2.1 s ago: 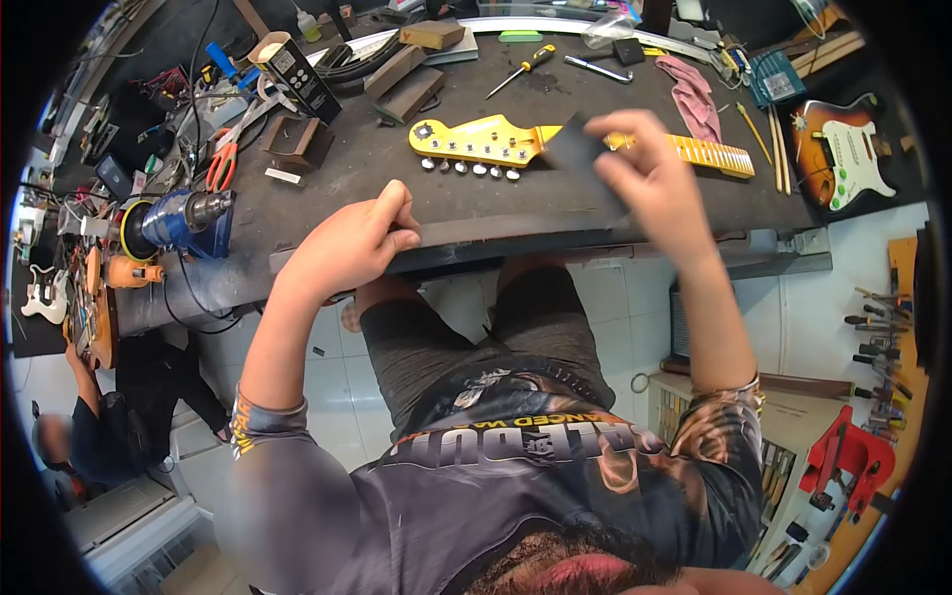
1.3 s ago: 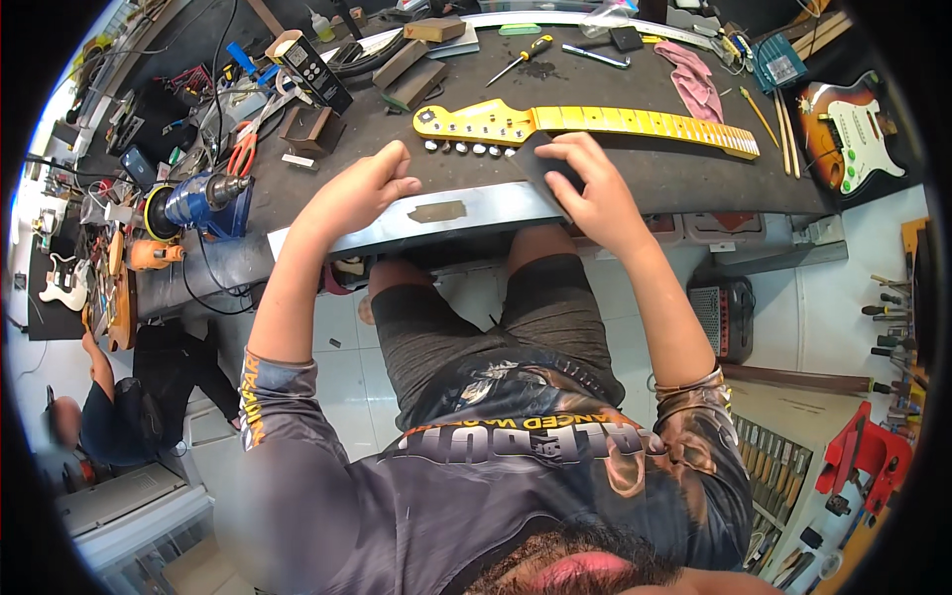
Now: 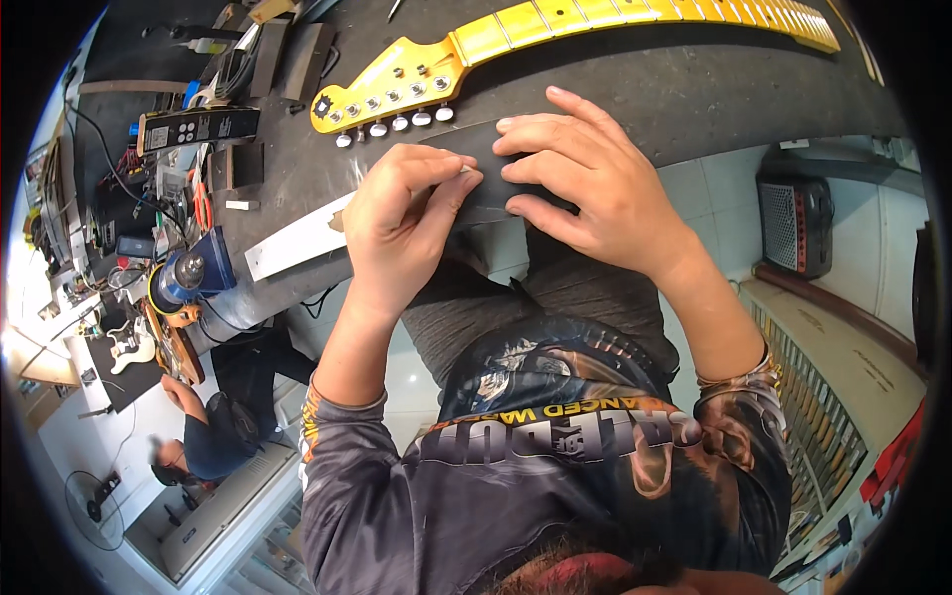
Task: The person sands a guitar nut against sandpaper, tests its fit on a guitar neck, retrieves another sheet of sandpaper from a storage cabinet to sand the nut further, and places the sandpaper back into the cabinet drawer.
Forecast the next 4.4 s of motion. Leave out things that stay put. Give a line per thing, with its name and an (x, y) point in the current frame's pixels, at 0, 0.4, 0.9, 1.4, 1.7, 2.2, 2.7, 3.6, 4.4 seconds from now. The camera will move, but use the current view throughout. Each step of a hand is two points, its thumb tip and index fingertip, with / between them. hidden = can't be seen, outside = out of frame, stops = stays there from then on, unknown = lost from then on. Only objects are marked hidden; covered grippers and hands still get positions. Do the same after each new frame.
dark gray sandpaper sheet: (483, 176) (485, 174) (495, 173) (483, 200) (488, 199) (511, 189) (513, 192) (498, 196) (534, 198)
small white guitar nut: (467, 170) (475, 179) (479, 185) (450, 188) (454, 195) (485, 193) (487, 197) (445, 214) (518, 193)
left hand: (470, 173)/(456, 159) (470, 182)/(470, 170) (472, 190)/(477, 175) (453, 190)/(432, 179) (457, 197)/(439, 186) (480, 195)/(486, 182) (473, 195)/(494, 187) (445, 213)/(448, 205) (503, 199)/(514, 187)
right hand: (520, 199)/(520, 171) (525, 210)/(522, 191) (504, 225)/(503, 186) (486, 204)/(459, 137) (495, 231)/(481, 158) (519, 218)/(512, 151) (518, 224)/(514, 155) (523, 228)/(515, 157) (514, 219)/(511, 152)

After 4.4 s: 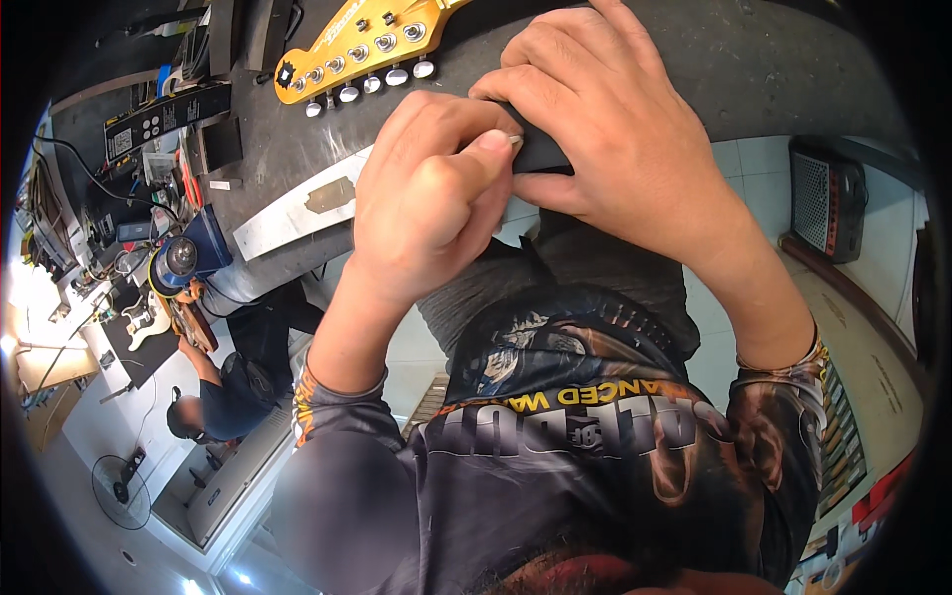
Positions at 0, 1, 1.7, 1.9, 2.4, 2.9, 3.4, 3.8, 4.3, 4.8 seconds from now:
dark gray sandpaper sheet: (535, 146) (533, 145) (494, 143) (515, 139) (525, 139) (535, 142) (480, 137) (476, 129) (471, 125) (481, 135)
small white guitar nut: (513, 140) (510, 137) (436, 159) (486, 149) (495, 145) (510, 139) (348, 181) (312, 277) (291, 360) (328, 376)
left hand: (499, 146)/(504, 134) (493, 145)/(489, 138) (439, 158)/(426, 158) (482, 153)/(474, 150) (492, 148)/(482, 142) (502, 147)/(495, 140) (358, 196)/(288, 156) (304, 288)/(293, 264) (284, 370)/(281, 349) (342, 387)/(307, 369)
right hand: (512, 171)/(504, 89) (510, 174)/(503, 88) (515, 172)/(505, 90) (515, 172)/(505, 90) (523, 168)/(509, 88) (514, 171)/(502, 87) (520, 157)/(493, 81) (524, 157)/(490, 66) (525, 147)/(490, 51) (518, 234)/(474, 249)

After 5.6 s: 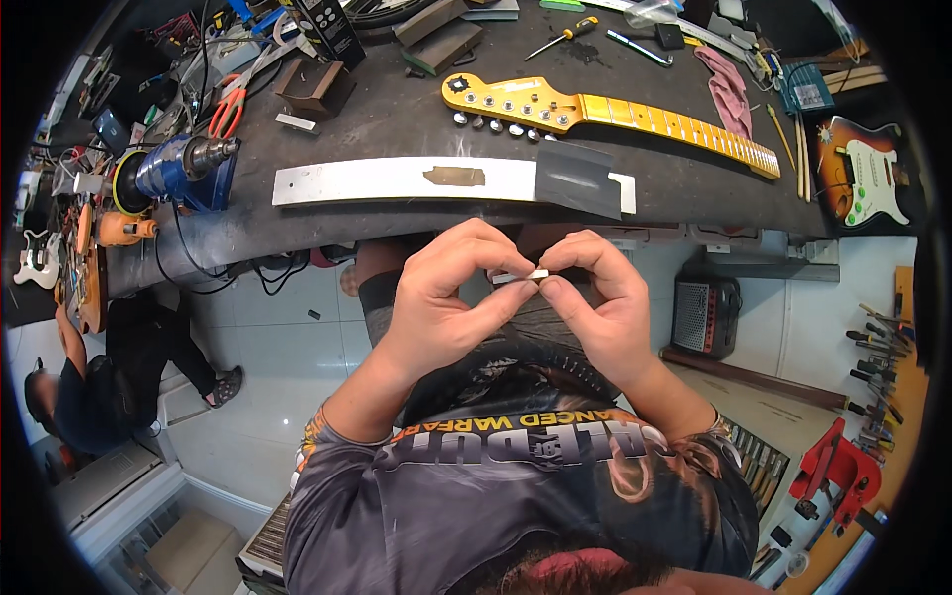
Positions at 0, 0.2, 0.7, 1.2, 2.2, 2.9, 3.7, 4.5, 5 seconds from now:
small white guitar nut: (524, 275) (519, 276) (547, 274) (619, 127) (572, 116) (561, 120) (564, 129) stops
yellow maple guitar neck: (625, 115) (625, 115) (625, 115) (625, 115) (614, 124) (593, 139) (588, 146) stops
left hand: (528, 286)/(527, 266) (528, 287)/(523, 266) (529, 295)/(531, 275) (605, 158)/(625, 126) (561, 142)/(573, 86) (557, 144)/(571, 123) (563, 146)/(571, 136) (567, 144)/(573, 132) (567, 151)/(572, 139)
right hand: (541, 285)/(544, 265) (540, 284)/(545, 267) (561, 269)/(563, 254) (635, 111)/(616, 94) (614, 129)/(608, 85) (604, 157)/(601, 112) stops

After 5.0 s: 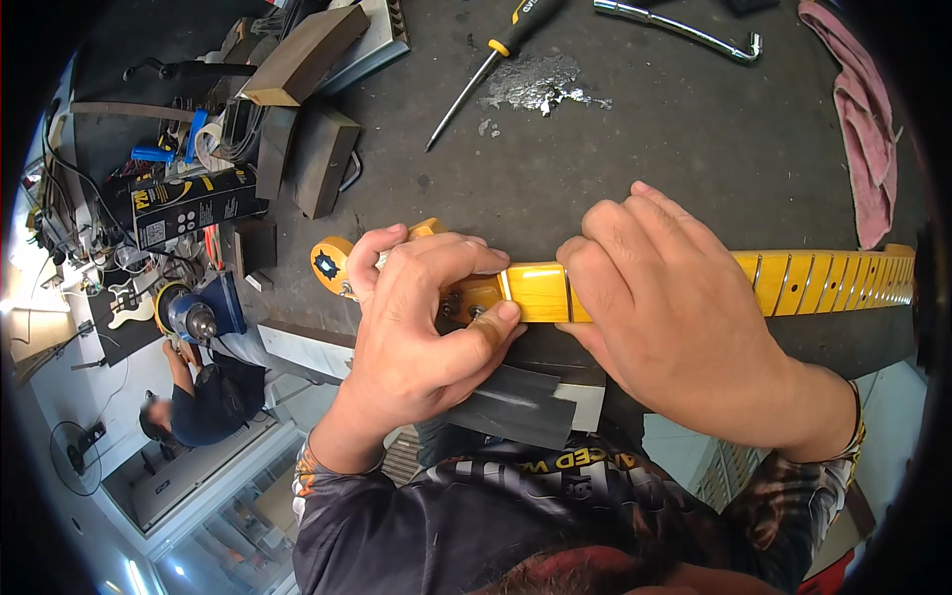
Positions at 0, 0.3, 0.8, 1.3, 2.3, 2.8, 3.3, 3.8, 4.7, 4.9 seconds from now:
small white guitar nut: (504, 286) (504, 280) (504, 281) (509, 279) (522, 317) (530, 310) (516, 256) (511, 255) (510, 256) (503, 265)
yellow maple guitar neck: (562, 290) (564, 285) (564, 285) (565, 287) (568, 317) (571, 312) (568, 270) (558, 273) (602, 267) (596, 274)
left hand: (512, 320)/(499, 327) (512, 304)/(499, 313) (513, 304)/(498, 309) (505, 326)/(515, 309) (516, 358)/(510, 343) (517, 363)/(518, 338) (510, 329)/(514, 289) (497, 313)/(504, 289) (493, 312)/(498, 294) (494, 317)/(504, 298)
right hand: (589, 321)/(575, 252) (585, 315)/(577, 246) (587, 314)/(576, 245) (589, 314)/(575, 246) (603, 333)/(584, 286) (609, 323)/(585, 281) (574, 286)/(548, 236) (558, 284)/(532, 236) (624, 290)/(616, 210) (631, 308)/(634, 250)

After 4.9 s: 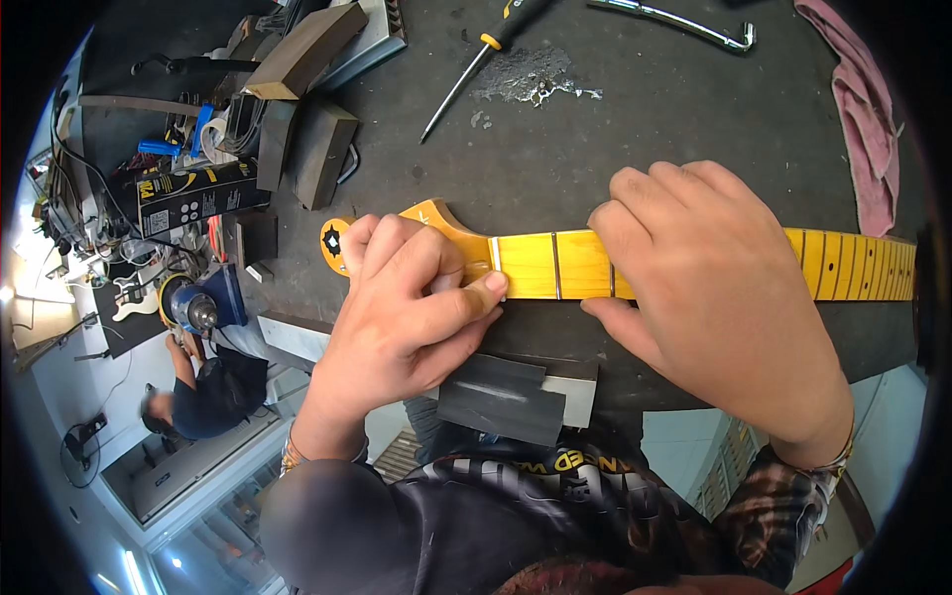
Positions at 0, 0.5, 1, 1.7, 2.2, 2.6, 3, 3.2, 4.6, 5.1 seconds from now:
dark gray sandpaper sheet: (501, 397) (501, 397) (501, 397) (501, 397) (501, 397) (501, 397) (501, 397) (501, 397) (526, 386) (531, 387)
small white guitar nut: (495, 256) (484, 285) (480, 275) (487, 259) (436, 473) (406, 578) (373, 584) (370, 575) (497, 382) (503, 384)
yellow maple guitar neck: (588, 265) (572, 290) (575, 284) (590, 267) (651, 277) stops
left hand: (486, 309)/(495, 289) (479, 324)/(494, 315) (473, 315)/(490, 303) (487, 284)/(482, 264) (422, 482)/(398, 430) (409, 575)/(387, 570) (373, 584)/(347, 591) (371, 579)/(350, 571) (496, 367)/(492, 398) (497, 369)/(494, 403)
right hand: (625, 301)/(626, 240) (619, 319)/(627, 269) (596, 305)/(616, 262) (609, 282)/(600, 220) (476, 464)/(428, 482) (412, 574)/(396, 582) (392, 578)/(379, 586) (385, 573)/(379, 585) (535, 391)/(526, 360) (535, 389)/(523, 354)

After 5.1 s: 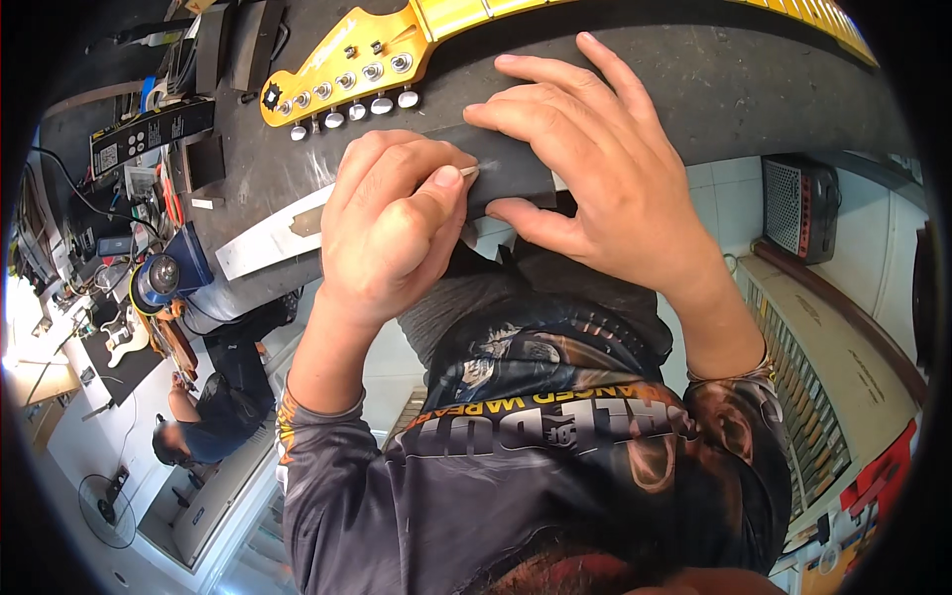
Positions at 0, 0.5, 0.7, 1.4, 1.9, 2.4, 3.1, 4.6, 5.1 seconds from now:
dark gray sandpaper sheet: (503, 167) (502, 166) (487, 170) (471, 177) (467, 179) (467, 179) (503, 168) (525, 171) hidden
small white guitar nut: (467, 171) (474, 168) (444, 179) (403, 192) (403, 196) (407, 192) (476, 179) (506, 168) hidden
left hand: (461, 175)/(454, 169) (456, 165)/(456, 167) (431, 172)/(429, 178) (408, 182)/(394, 189) (407, 186)/(393, 200) (411, 180)/(395, 198) (464, 174)/(449, 187) (482, 174)/(471, 180) (465, 177)/(458, 184)
right hand: (514, 194)/(477, 113) (508, 194)/(458, 96) (503, 207)/(472, 98) (504, 201)/(478, 47) (504, 197)/(482, 46) (505, 201)/(479, 47) (507, 196)/(479, 45) (502, 197)/(486, 36) unknown

